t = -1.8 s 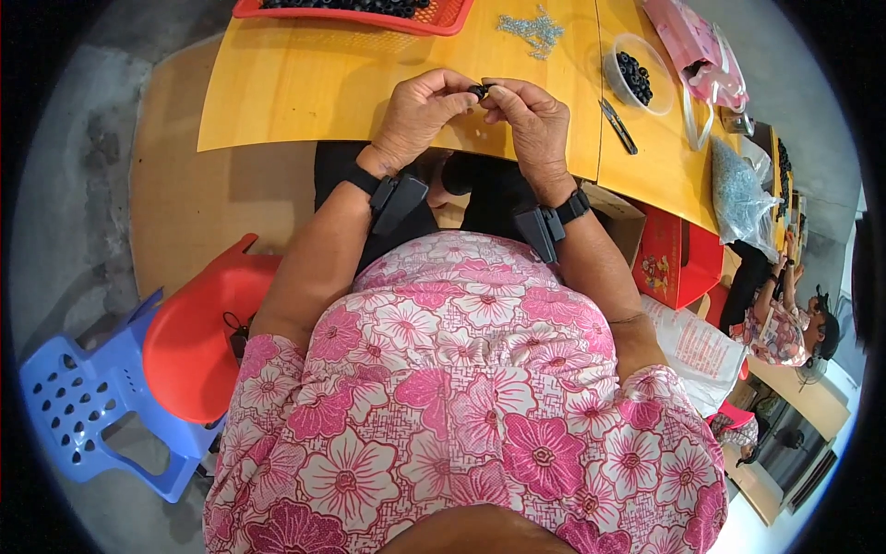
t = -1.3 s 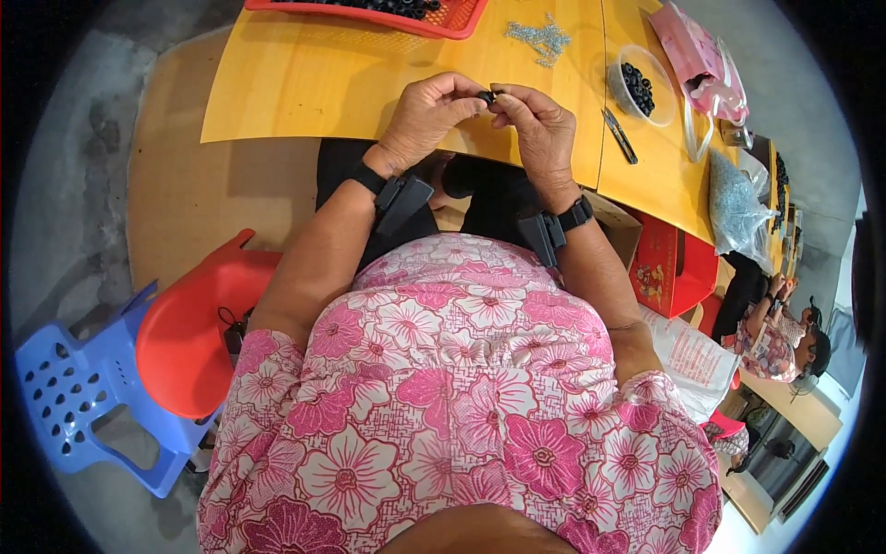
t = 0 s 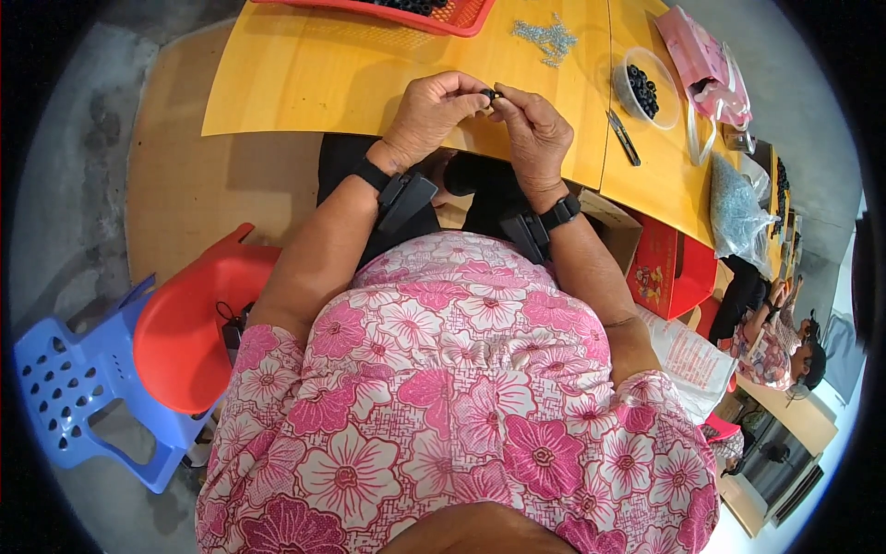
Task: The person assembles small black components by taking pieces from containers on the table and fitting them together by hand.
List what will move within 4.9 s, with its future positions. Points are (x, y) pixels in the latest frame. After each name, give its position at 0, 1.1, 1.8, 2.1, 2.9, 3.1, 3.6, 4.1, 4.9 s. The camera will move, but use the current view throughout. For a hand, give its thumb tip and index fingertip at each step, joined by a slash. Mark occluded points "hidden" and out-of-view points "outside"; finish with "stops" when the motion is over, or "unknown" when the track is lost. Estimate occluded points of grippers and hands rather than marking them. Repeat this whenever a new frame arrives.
black plastic ring: (487, 94) (487, 97) (488, 101) (489, 100) (485, 91) (482, 91) (530, 76) hidden hidden
small black plastic insert: (497, 94) (498, 99) (499, 102) (497, 102) (488, 92) (484, 92) (530, 76) hidden hidden
left hand: (483, 101)/(487, 95) (484, 104)/(486, 94) (486, 107)/(488, 98) (487, 106)/(490, 96) (495, 104)/(497, 81) (490, 100)/(491, 81) (474, 86)/(489, 75) (475, 97)/(491, 83) (482, 101)/(495, 91)
right hand: (497, 103)/(498, 90) (512, 98)/(486, 108) (510, 102)/(485, 112) (511, 99)/(488, 111) (493, 96)/(480, 90) (487, 96)/(476, 93) (552, 75)/(521, 83) (648, 75)/(662, 75) (452, 1)/outside

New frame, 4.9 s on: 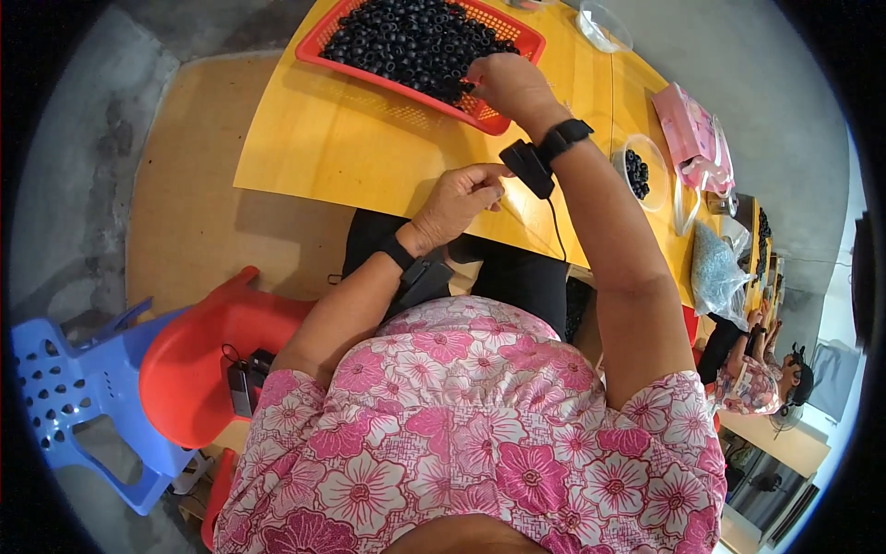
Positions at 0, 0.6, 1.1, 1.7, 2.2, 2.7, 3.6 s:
black plastic ring: hidden hidden (507, 176) (493, 172) (533, 186) stops
left hand: (501, 191)/(512, 180) (499, 187)/(510, 179) (502, 181)/(501, 170) (487, 170)/(493, 150) (483, 319)/(501, 312) outside outside
right hand: (479, 84)/(471, 79) (490, 80)/(487, 74) (504, 184)/(507, 171) (492, 181)/(498, 169) (529, 192)/(532, 186) stops

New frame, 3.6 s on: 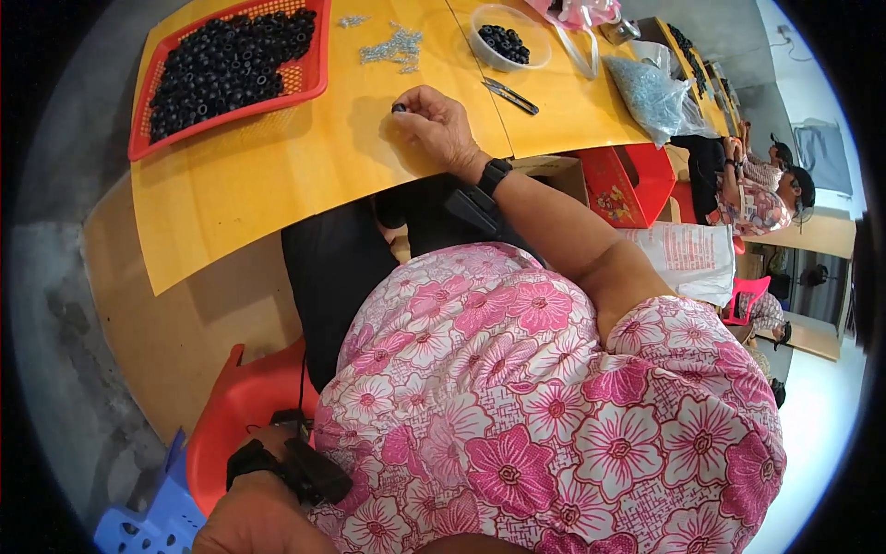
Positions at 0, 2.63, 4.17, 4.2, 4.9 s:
black plastic ring: (399, 108) (402, 124) (384, 115) (385, 114) (381, 127)
left hand: outside (83, 414)/(70, 394) unknown
right hand: (396, 118)/(396, 113) (397, 135)/(393, 127) (383, 127)/(383, 119) (384, 126)/(383, 119) (387, 137)/(385, 123)

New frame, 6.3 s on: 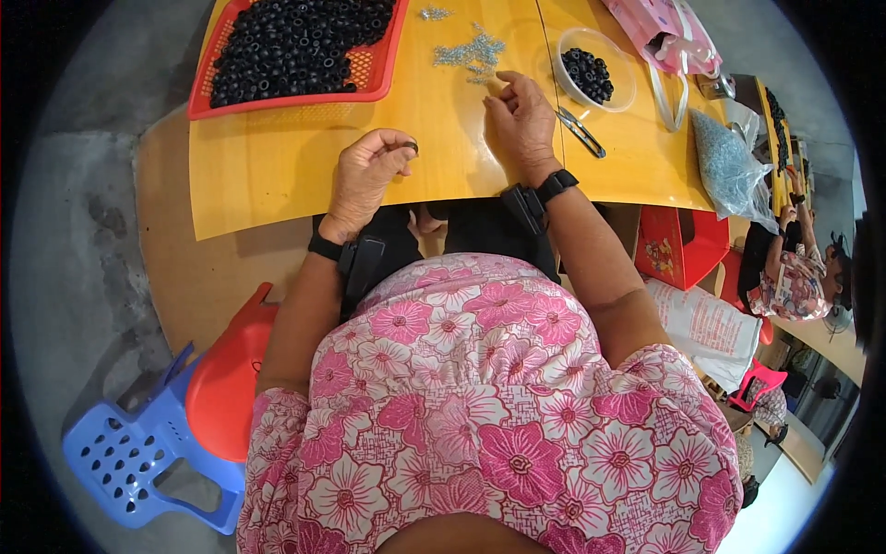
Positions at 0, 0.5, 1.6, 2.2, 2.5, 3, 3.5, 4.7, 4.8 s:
right hand: (491, 100)/(494, 90) (491, 100)/(490, 89) (485, 100)/(484, 93) (489, 98)/(494, 96) (488, 102)/(492, 97) (492, 102)/(497, 100) (498, 97)/(502, 97) (461, 151)/(464, 142) (462, 145)/(463, 134)

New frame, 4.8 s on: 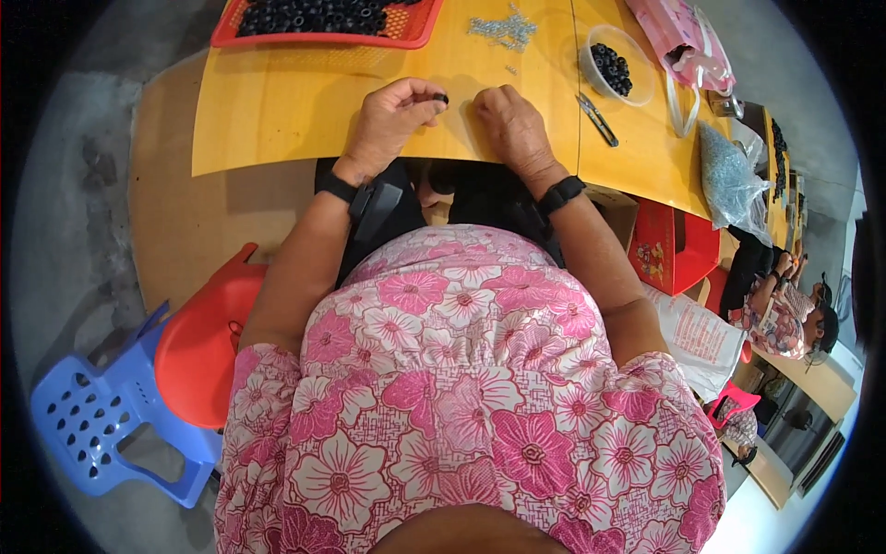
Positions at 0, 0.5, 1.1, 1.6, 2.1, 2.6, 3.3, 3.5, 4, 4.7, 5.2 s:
black plastic ring: (440, 98) (446, 101) (441, 94) (425, 99) (413, 96) (413, 95) (411, 90) (417, 89) (416, 92) (442, 97) (446, 97)
small black plastic insert: hidden hidden hidden hidden hidden hidden hidden hidden (468, 54) (459, 91) (460, 92)
left hand: (438, 106)/(441, 98) (440, 107)/(445, 98) (435, 103)/(441, 97) (419, 104)/(430, 95) (407, 102)/(413, 97) (407, 103)/(413, 96) (404, 99)/(411, 90) (410, 98)/(414, 87) (410, 101)/(415, 89) (438, 107)/(442, 95) (442, 106)/(445, 98)
right hand: (482, 113)/(484, 103) (461, 96)/(460, 82) (456, 87)/(446, 78) (430, 104)/(418, 90) outside outside outside outside (475, 50)/(471, 47) (471, 96)/(463, 81) (468, 97)/(460, 82)

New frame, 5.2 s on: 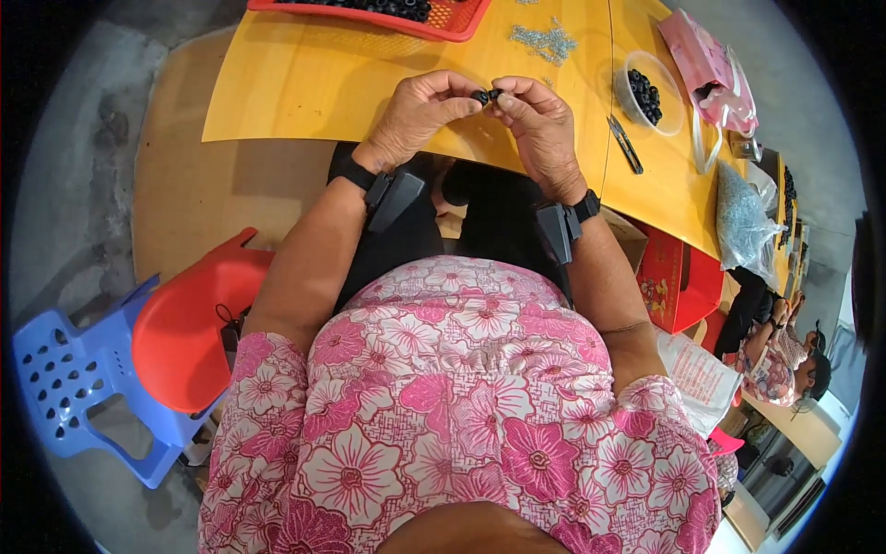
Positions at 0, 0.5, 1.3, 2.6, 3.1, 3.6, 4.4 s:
small black plastic insert: (496, 94) (495, 95) (491, 97) (515, 93) (502, 94) (496, 97) (497, 99)
right hand: (503, 100)/(497, 84) (502, 103)/(496, 86) (498, 106)/(493, 92) (522, 96)/(517, 87) (510, 99)/(505, 90) (502, 102)/(496, 93) (502, 105)/(497, 93)

